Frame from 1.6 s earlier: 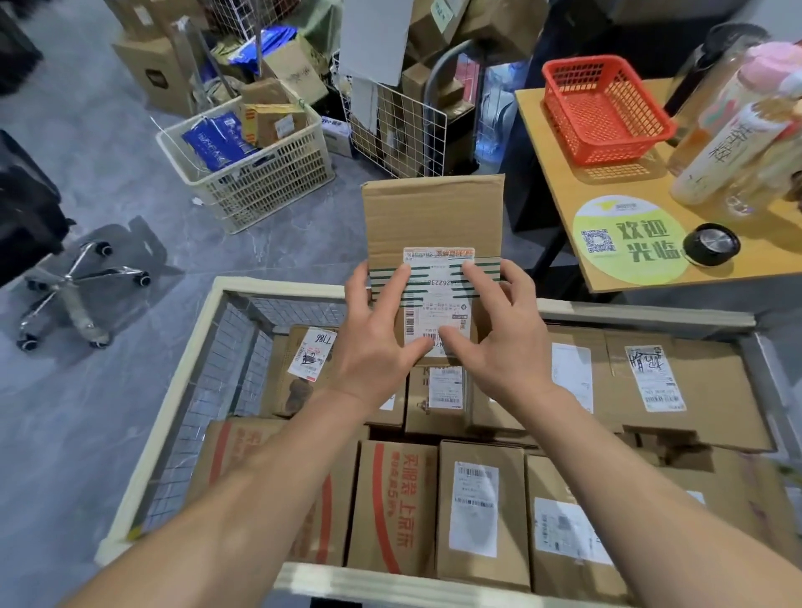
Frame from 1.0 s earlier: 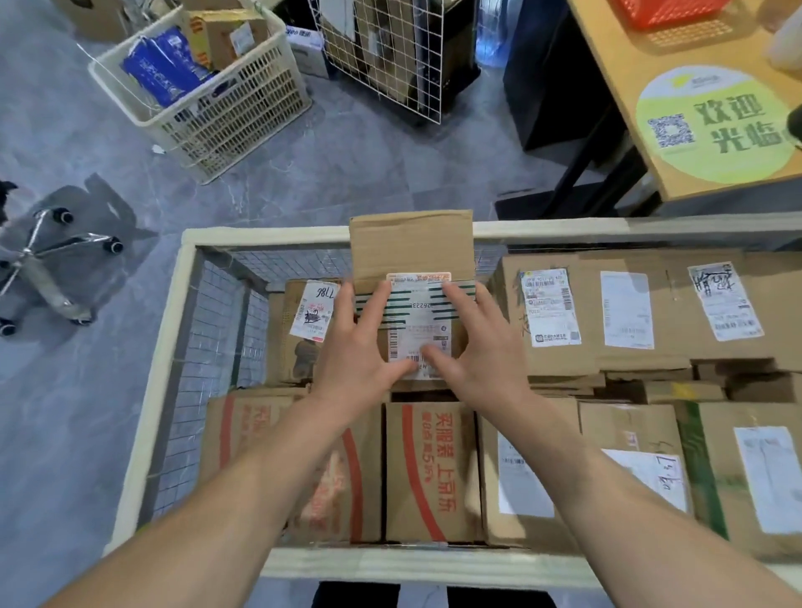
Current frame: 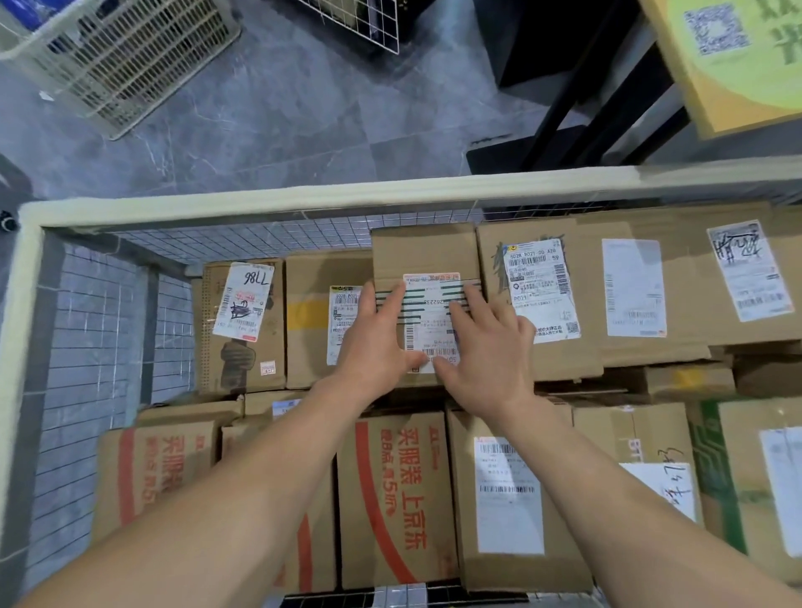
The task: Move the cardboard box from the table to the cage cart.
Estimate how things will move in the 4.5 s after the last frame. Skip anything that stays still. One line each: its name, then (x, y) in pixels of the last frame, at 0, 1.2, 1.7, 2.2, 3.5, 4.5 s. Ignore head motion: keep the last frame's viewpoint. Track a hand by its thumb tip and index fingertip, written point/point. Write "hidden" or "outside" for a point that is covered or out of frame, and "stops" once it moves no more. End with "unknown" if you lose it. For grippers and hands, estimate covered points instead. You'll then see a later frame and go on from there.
cardboard box with green striped tape: (427, 305) (438, 378) stops
left hand: (425, 355)/(396, 277) outside unknown
right hand: (434, 357)/(450, 306) outside unknown

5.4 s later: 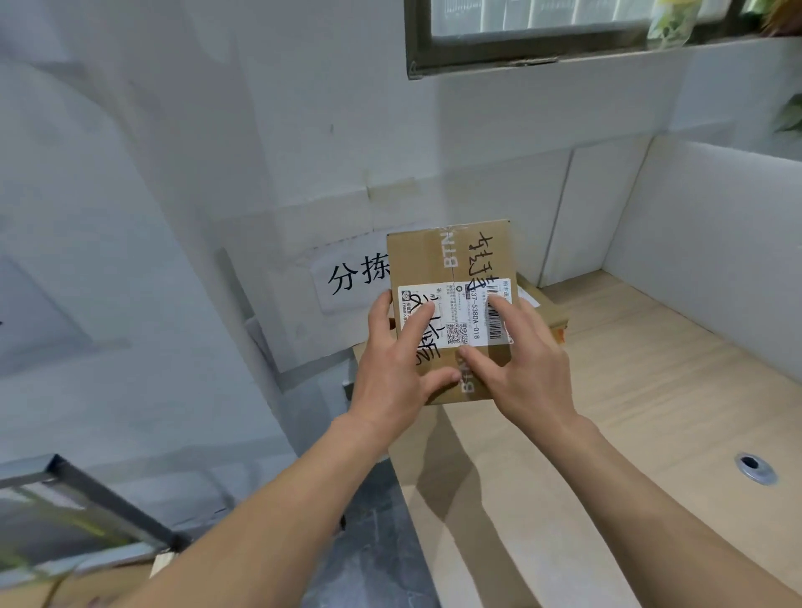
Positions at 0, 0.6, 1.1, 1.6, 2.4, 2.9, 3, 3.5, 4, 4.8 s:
cardboard box with BTN tape and handwriting: (454, 311) (142, 367) hidden hidden hidden hidden hidden hidden hidden outside
left hand: (458, 372)/(428, 303) (109, 512)/outside unknown
right hand: (461, 348)/(491, 301) (82, 486)/(147, 367) unknown

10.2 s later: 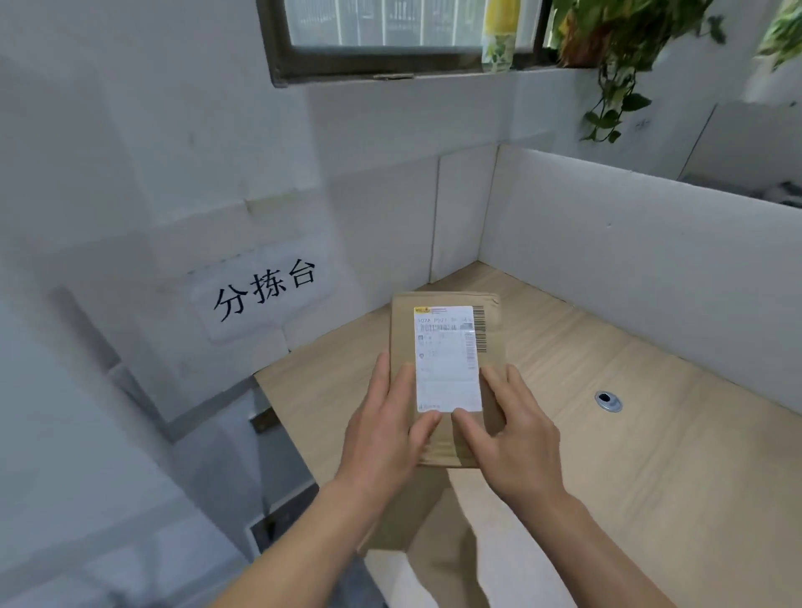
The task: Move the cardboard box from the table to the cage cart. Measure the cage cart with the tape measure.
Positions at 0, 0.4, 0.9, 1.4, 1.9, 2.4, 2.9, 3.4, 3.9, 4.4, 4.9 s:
cardboard box with yellow-cornered white label: (447, 374) (241, 343) hidden hidden hidden hidden hidden hidden hidden hidden hidden
left hand: (436, 407)/(419, 359) (213, 430)/(134, 342) unknown
right hand: (459, 412)/(468, 371) (263, 419)/(309, 335) outside unknown

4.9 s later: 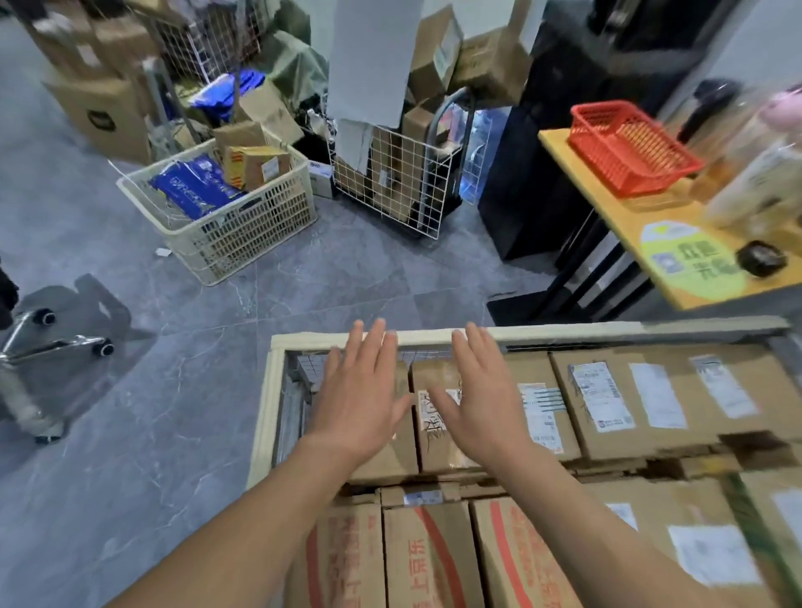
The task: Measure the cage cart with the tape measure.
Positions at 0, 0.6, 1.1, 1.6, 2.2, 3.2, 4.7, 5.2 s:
left hand: (415, 382)/(388, 319) outside unknown

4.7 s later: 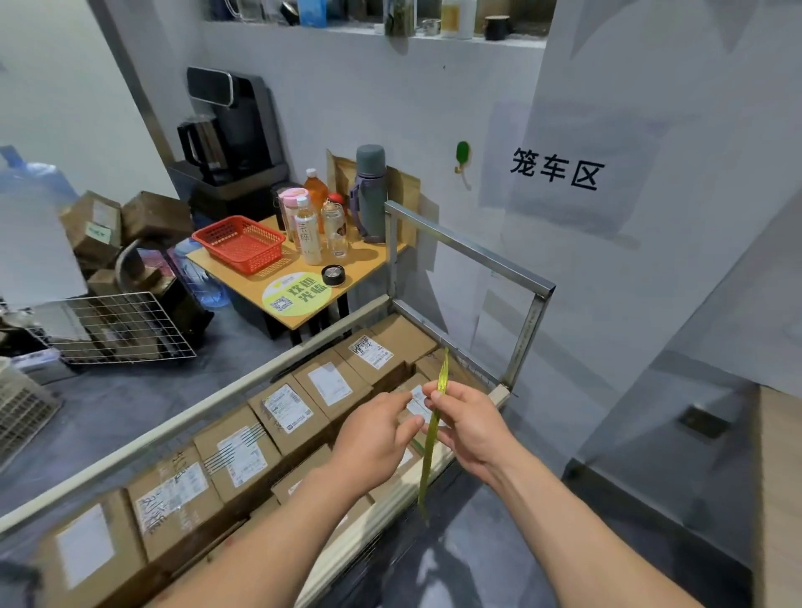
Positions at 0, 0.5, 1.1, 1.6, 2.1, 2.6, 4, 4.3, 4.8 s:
yellow tape measure: (436, 414) (392, 451) (298, 494) (214, 547) (156, 561) (142, 569) (190, 523) (204, 534) (201, 543)
left hand: (421, 412)/(413, 387) (357, 500)/(360, 511) (190, 596)/outside outside outside outside outside outside outside
right hand: (428, 397)/(417, 393) (346, 472)/(329, 469) (212, 535)/(191, 530) (102, 607)/outside outside outside outside outside outside

